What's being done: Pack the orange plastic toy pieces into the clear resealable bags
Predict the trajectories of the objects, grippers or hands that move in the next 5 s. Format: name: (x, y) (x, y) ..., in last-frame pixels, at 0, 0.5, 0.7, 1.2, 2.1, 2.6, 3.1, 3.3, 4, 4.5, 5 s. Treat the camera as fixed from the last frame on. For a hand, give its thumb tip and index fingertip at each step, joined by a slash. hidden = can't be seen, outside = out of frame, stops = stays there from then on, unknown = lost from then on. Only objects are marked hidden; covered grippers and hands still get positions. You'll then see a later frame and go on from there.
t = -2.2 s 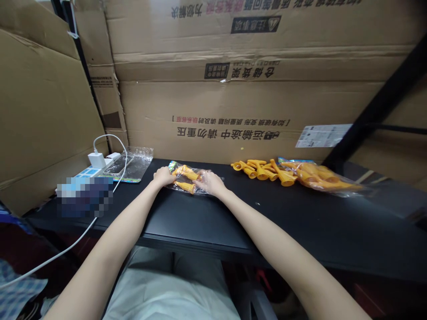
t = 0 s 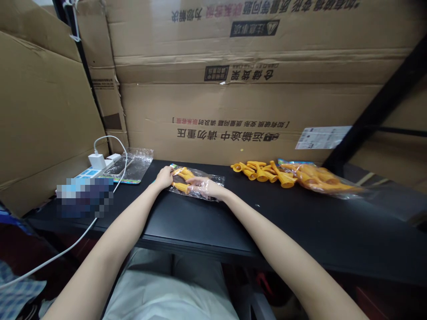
clear resealable bag with colorful header: (193, 182) (193, 182) (191, 183) (192, 182) hidden hidden hidden (189, 179) (188, 178) stops
orange plastic toy piece: (238, 167) (238, 167) (238, 167) (238, 167) (231, 173) (212, 177) (200, 180) (195, 181) (195, 182) (191, 182) (191, 182)
orange plastic toy piece: (250, 173) (250, 173) (250, 173) (250, 173) (239, 175) (233, 176) (232, 180) (232, 180) (232, 180) (229, 180) (226, 180)
left hand: (172, 173)/(175, 170) (174, 174)/(178, 170) (174, 174)/(178, 170) (181, 174)/(183, 168) unknown
right hand: (188, 188)/(186, 182) (195, 182)/(192, 175) (206, 180)/(204, 176) (203, 178)/(202, 171) (235, 175)/(228, 171) (214, 180)/(207, 173) unknown

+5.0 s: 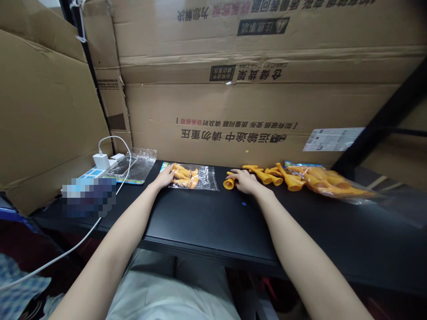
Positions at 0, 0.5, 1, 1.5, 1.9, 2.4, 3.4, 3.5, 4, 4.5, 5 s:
clear resealable bag with colorful header: (189, 177) (189, 177) (190, 178) (192, 180) (192, 181) (193, 181) (190, 178) (188, 176) (188, 187) (192, 193) (191, 194)
orange plastic toy piece: (230, 181) (218, 176) (205, 179) (196, 182) (198, 183) hidden hidden hidden hidden hidden hidden
right hand: (237, 182)/(227, 179) (225, 177)/(221, 177) (208, 182)/(206, 181) (200, 181)/(198, 178) (205, 180)/(205, 179) (203, 182)/(203, 183) (210, 173)/(207, 177) (209, 172)/(206, 178) (216, 174)/(220, 174) (207, 174)/(206, 177) (205, 173)/(207, 175)

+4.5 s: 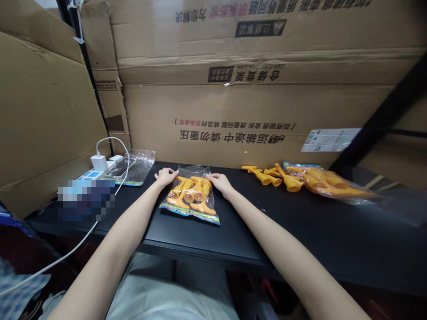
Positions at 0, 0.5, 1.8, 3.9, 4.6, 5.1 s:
clear resealable bag with colorful header: (191, 195) (191, 195) (185, 200) (328, 178) stops
clear resealable bag with colorful header: (135, 167) (135, 167) (135, 167) (135, 167) (143, 170) (184, 171)
left hand: (180, 173)/(176, 176) (176, 170)/(172, 171) (168, 177)/(173, 177) (170, 173)/(175, 170) (174, 177)/(165, 174) (190, 180)/(191, 183)

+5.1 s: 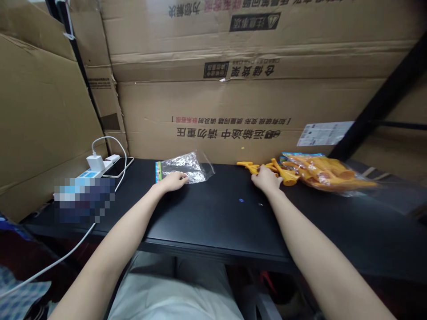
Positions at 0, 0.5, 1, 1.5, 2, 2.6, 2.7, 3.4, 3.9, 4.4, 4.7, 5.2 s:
clear resealable bag with colorful header: (181, 169) (172, 170) (169, 170) (168, 172) (166, 171) (169, 173) (171, 173) (197, 177) (195, 178) (187, 178) stops
orange plastic toy piece: (246, 164) (242, 169) (217, 161) (206, 177) (202, 181) (191, 177) (187, 178) (183, 180) (179, 181) stops
orange plastic toy piece: (266, 173) (266, 173) (266, 173) (266, 173) (266, 173) (266, 173) (266, 173) (266, 173) (266, 173) (259, 170) (244, 168) (203, 175)
left hand: (189, 178)/(189, 181) (174, 174)/(174, 173) (172, 174)/(170, 173) (178, 172)/(172, 173) (184, 179)/(182, 183) (181, 169)/(180, 172) (167, 164)/(166, 165) (164, 161)/(170, 165) (176, 173)/(176, 178) (172, 169)/(168, 164) (169, 169)/(164, 163) unknown
right hand: (255, 174)/(257, 171) (248, 176)/(251, 172) (223, 168)/(223, 163) (214, 181)/(212, 175) (210, 186)/(207, 179) (193, 183)/(192, 178) (193, 185)/(193, 180) (189, 187)/(191, 181) (208, 175)/(205, 174) (261, 177)/(270, 171) (245, 174)/(248, 169) (208, 180)/(207, 173)

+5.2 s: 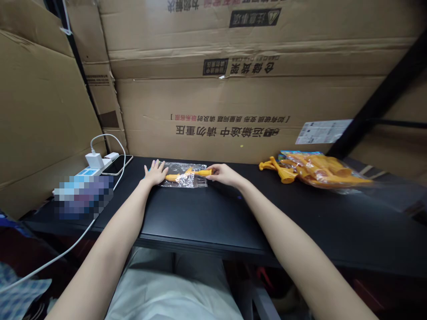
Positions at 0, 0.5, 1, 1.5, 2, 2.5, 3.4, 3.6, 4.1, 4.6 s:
clear resealable bag with colorful header: (183, 175) (185, 177) (193, 179) (191, 179) (189, 178) (175, 172) (176, 173) (177, 174) (183, 178) (190, 181)
orange plastic toy piece: (202, 172) (189, 176) (191, 173) (187, 172) (175, 168) stops
orange plastic toy piece: (285, 174) (285, 174) (285, 174) (285, 174) (285, 174) (285, 173) (228, 172) (228, 173) (206, 176) (203, 174)
right hand: (207, 178)/(206, 171) (198, 182)/(195, 175) (193, 181)/(193, 174) (193, 180)/(192, 169) (208, 172)/(202, 169) (266, 172)/(269, 170) (234, 172)/(231, 168) (237, 177)/(232, 176) (212, 180)/(209, 179) (208, 178)/(209, 178)

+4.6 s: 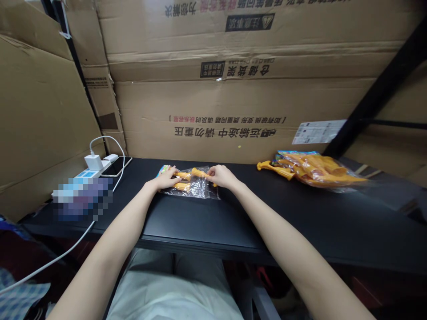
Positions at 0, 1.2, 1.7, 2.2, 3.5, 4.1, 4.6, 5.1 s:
clear resealable bag with colorful header: (189, 181) (189, 179) (188, 178) (184, 176) (177, 173) (180, 174) (186, 177) (187, 178)
orange plastic toy piece: (202, 174) (190, 170) (191, 173) (187, 170) stops
orange plastic toy piece: (266, 164) (266, 164) (266, 164) (266, 164) (250, 166) (221, 175) (203, 177) (196, 179)
right hand: (207, 178)/(208, 179) (200, 175)/(198, 173) (200, 179)/(195, 174) (242, 166)/(239, 161) (249, 169)/(249, 171) (226, 176)/(220, 175) (209, 179)/(206, 177) (198, 183)/(200, 184)

